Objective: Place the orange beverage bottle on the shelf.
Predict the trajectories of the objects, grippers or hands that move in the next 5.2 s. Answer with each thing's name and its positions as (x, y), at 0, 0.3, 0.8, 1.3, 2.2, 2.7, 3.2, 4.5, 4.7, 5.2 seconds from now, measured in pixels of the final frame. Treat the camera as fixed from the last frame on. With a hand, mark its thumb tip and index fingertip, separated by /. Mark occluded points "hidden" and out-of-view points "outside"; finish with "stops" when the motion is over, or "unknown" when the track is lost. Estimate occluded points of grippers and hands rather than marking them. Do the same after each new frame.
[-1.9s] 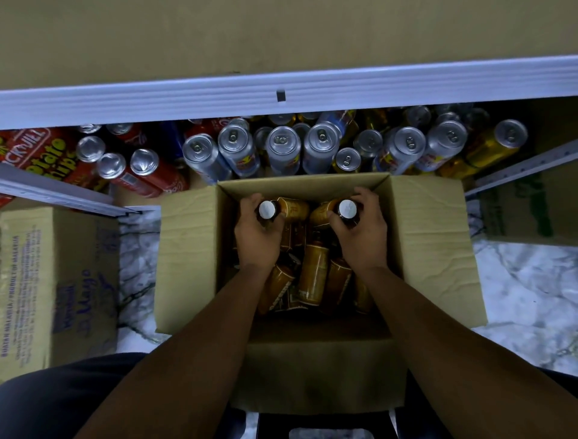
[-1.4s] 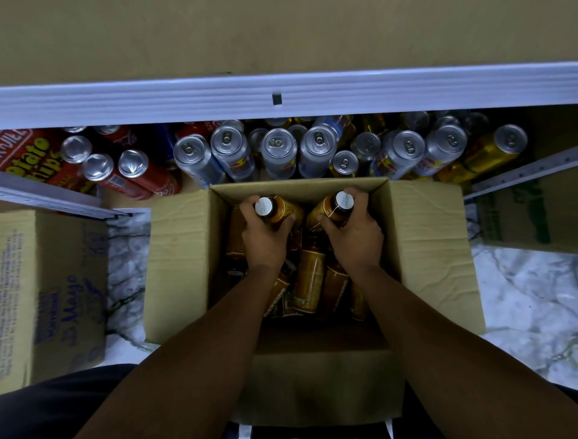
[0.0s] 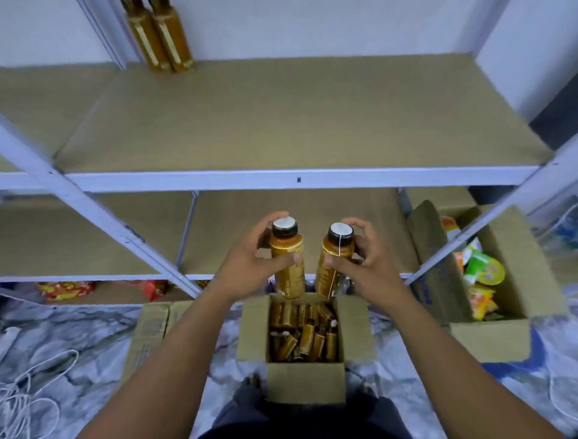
orange Oatside bottle: (287, 259) (275, 165) (265, 108) (269, 97) (266, 98) (267, 93) (269, 92) stops
orange Oatside bottle: (333, 261) (337, 168) (323, 103) (320, 92) (322, 91) (321, 90) (319, 90) stops
left hand: (300, 257)/(290, 216) (288, 160)/(274, 102) (280, 101)/(255, 42) (284, 111)/(247, 66) (276, 123)/(234, 72) (280, 116)/(236, 73) stops
right hand: (325, 261)/(340, 225) (327, 166)/(350, 111) (311, 98)/(335, 43) (305, 104)/(339, 54) (308, 116)/(341, 67) (308, 115)/(340, 67) (306, 121)/(339, 69) (303, 114)/(339, 68) stops

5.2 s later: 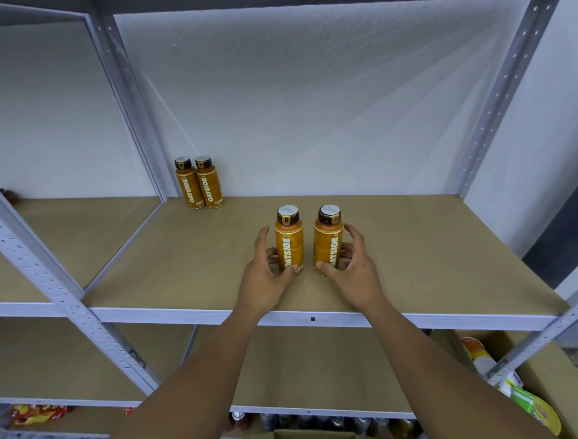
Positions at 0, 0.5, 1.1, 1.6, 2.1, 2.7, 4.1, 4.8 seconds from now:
orange Oatside bottle: (289, 240) (289, 240) (292, 240) (292, 241) (292, 242) (284, 232) (260, 184) (260, 180)
orange Oatside bottle: (328, 239) (324, 239) (321, 240) (321, 241) (320, 242) (310, 230) (279, 183) (280, 180)
left hand: (298, 263)/(264, 225) (299, 263)/(265, 225) (301, 263)/(267, 226) (300, 263)/(270, 227) (299, 247)/(272, 201) (294, 236)/(273, 197) (266, 187)/(249, 156) (267, 184)/(250, 155)
right hand: (317, 261)/(347, 223) (316, 262)/(345, 223) (311, 263)/(341, 224) (311, 262)/(340, 224) (315, 250)/(344, 208) (303, 236)/(318, 194) (275, 186)/(285, 157) (276, 183)/(287, 154)

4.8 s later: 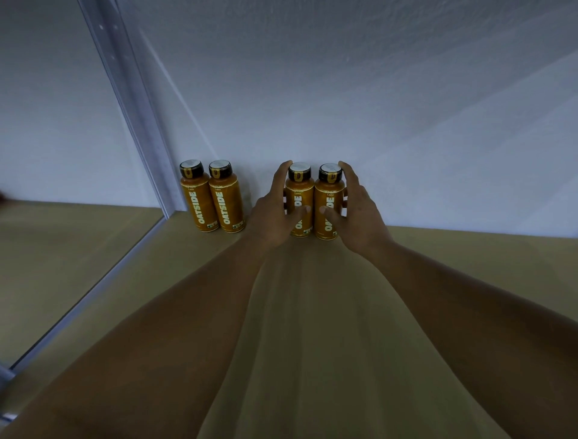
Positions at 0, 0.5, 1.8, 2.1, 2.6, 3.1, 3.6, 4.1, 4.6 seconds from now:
left hand: (309, 206)/(287, 161) (300, 242)/(265, 208) outside outside outside outside outside outside outside
right hand: (322, 205)/(343, 163) (324, 236)/(360, 200) outside outside outside outside outside outside outside

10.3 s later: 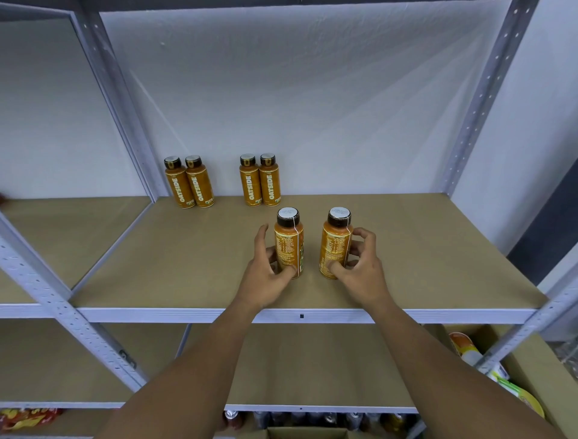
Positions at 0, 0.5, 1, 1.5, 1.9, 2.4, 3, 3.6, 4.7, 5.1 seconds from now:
left hand: (297, 266)/(266, 224) (304, 263)/(267, 222) (298, 264)/(270, 220) (302, 263)/(267, 221) (302, 265)/(268, 221) (301, 264)/(268, 217) (311, 264)/(272, 217) stops

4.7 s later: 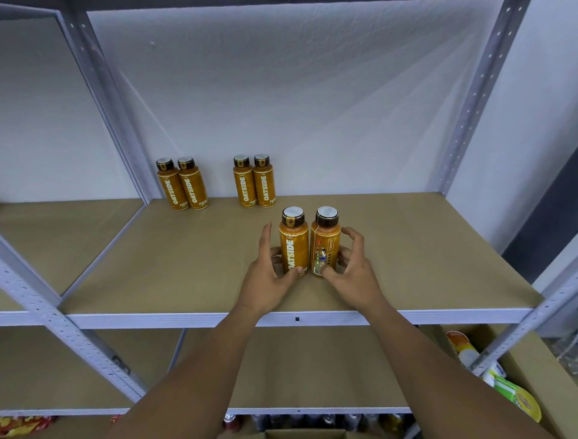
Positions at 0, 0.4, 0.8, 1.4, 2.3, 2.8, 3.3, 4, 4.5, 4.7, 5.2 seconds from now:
orange Oatside bottle: (294, 242) (293, 242) (293, 242) (293, 241) (293, 241) (294, 241) (294, 240) (299, 236) (319, 204) (319, 194) (318, 182)
orange Oatside bottle: (325, 242) (324, 242) (324, 242) (323, 242) (324, 242) (324, 241) (323, 240) (327, 236) (343, 205) (340, 195) (338, 183)
left hand: (304, 266)/(267, 220) (304, 267)/(267, 221) (305, 267)/(268, 222) (304, 266)/(267, 220) (304, 266)/(267, 221) (304, 266)/(268, 221) (305, 265)/(268, 222) (305, 238)/(293, 196) (325, 206)/(315, 171) (325, 195)/(315, 162) (323, 184)/(313, 154)
right hand: (318, 268)/(340, 229) (312, 265)/(344, 228) (319, 269)/(341, 229) (316, 265)/(343, 226) (317, 266)/(341, 231) (317, 266)/(339, 231) (317, 265)/(340, 230) (321, 239)/(335, 199) (337, 207)/(349, 175) (338, 196)/(347, 166) (336, 184)/(345, 156)

